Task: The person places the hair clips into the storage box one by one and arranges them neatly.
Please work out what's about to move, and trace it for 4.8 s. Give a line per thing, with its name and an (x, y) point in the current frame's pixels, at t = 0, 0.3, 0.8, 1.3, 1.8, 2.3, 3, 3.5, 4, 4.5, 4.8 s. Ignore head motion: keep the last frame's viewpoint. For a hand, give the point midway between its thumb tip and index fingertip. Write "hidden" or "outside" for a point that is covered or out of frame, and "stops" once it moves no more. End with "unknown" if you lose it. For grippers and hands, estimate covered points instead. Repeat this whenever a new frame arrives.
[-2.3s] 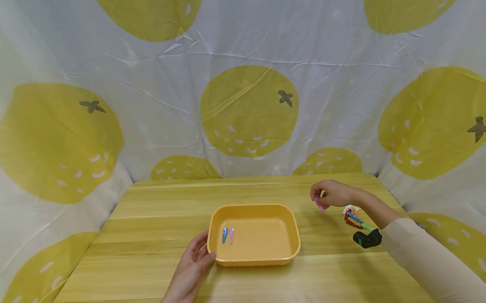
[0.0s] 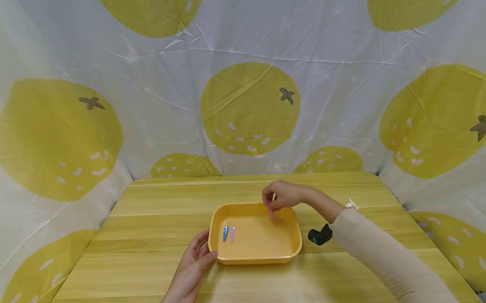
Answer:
pink hair clip: (270, 210) (264, 213) (251, 221) (243, 227) (238, 231) (241, 235) stops
right hand: (263, 208) (257, 210) (245, 217) (237, 222) (232, 228) (233, 231) (232, 232) (231, 232) (233, 229) (236, 224) (237, 222)

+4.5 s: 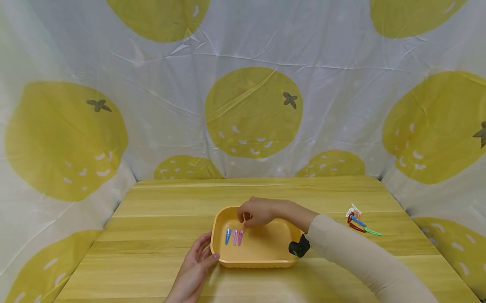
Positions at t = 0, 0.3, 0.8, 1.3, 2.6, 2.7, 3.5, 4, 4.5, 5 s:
dark red hair clip: (356, 227) (356, 227) (356, 227) (356, 227) (356, 227) (356, 227) (356, 227) (355, 226) (355, 225) (349, 216)
right hand: (238, 226) (240, 224) (251, 220) (264, 216) (302, 206) (306, 205) (337, 213) (348, 226) (348, 226) (343, 216)

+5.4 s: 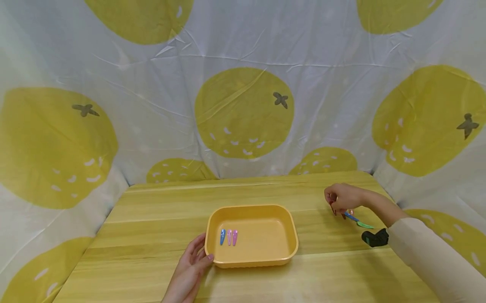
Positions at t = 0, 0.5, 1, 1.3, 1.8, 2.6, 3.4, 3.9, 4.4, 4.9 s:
dark red hair clip: (333, 208) (322, 206) (312, 206) (309, 206) (300, 207) (291, 208) (281, 211) (273, 213) (265, 218) (259, 222)
right hand: (329, 207) (318, 205) (308, 204) (305, 204) (296, 205) (287, 206) (276, 208) (268, 210) (261, 214) (254, 219)

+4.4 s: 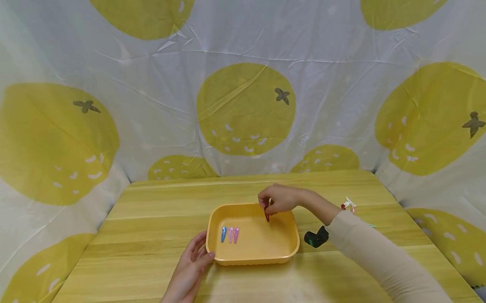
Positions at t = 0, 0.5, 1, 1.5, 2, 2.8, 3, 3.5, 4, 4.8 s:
dark red hair clip: (267, 215) (260, 219) (254, 224) (249, 234) (244, 238) stops
right hand: (262, 212) (255, 216) (249, 221) (243, 231) (238, 234) (237, 234) (237, 234) (235, 233) (238, 231) (254, 216)

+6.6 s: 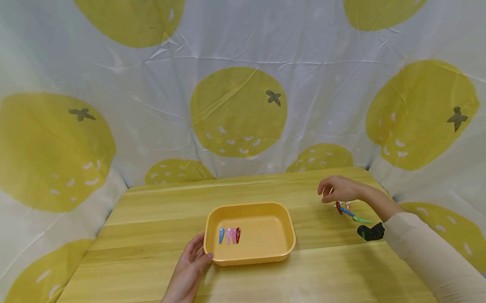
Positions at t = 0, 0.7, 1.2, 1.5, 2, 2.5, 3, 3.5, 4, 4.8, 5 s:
green hair clip: (361, 220) (361, 220) (362, 220) (362, 220) (362, 220) (360, 216) (355, 210) (344, 204) (333, 202) (316, 205) (311, 206)
right hand: (316, 199) (346, 214) (352, 220) (353, 221) (354, 221) (351, 217) (344, 211) (336, 205) (327, 202) (308, 204) (304, 204)

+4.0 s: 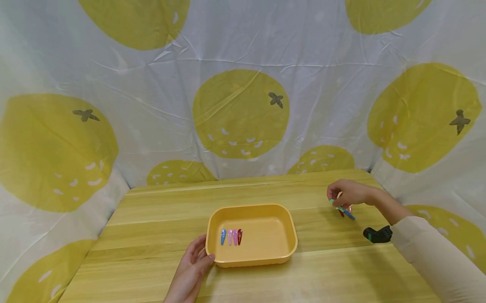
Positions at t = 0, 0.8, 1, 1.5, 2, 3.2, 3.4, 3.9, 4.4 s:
green hair clip: (335, 204) (318, 207) (312, 208) (300, 209) (286, 211) (256, 224) (253, 228) (248, 233) (245, 237)
right hand: (329, 204) (310, 206) (306, 206) (297, 206) (283, 208) (250, 220) (247, 224) (242, 228) (239, 233)

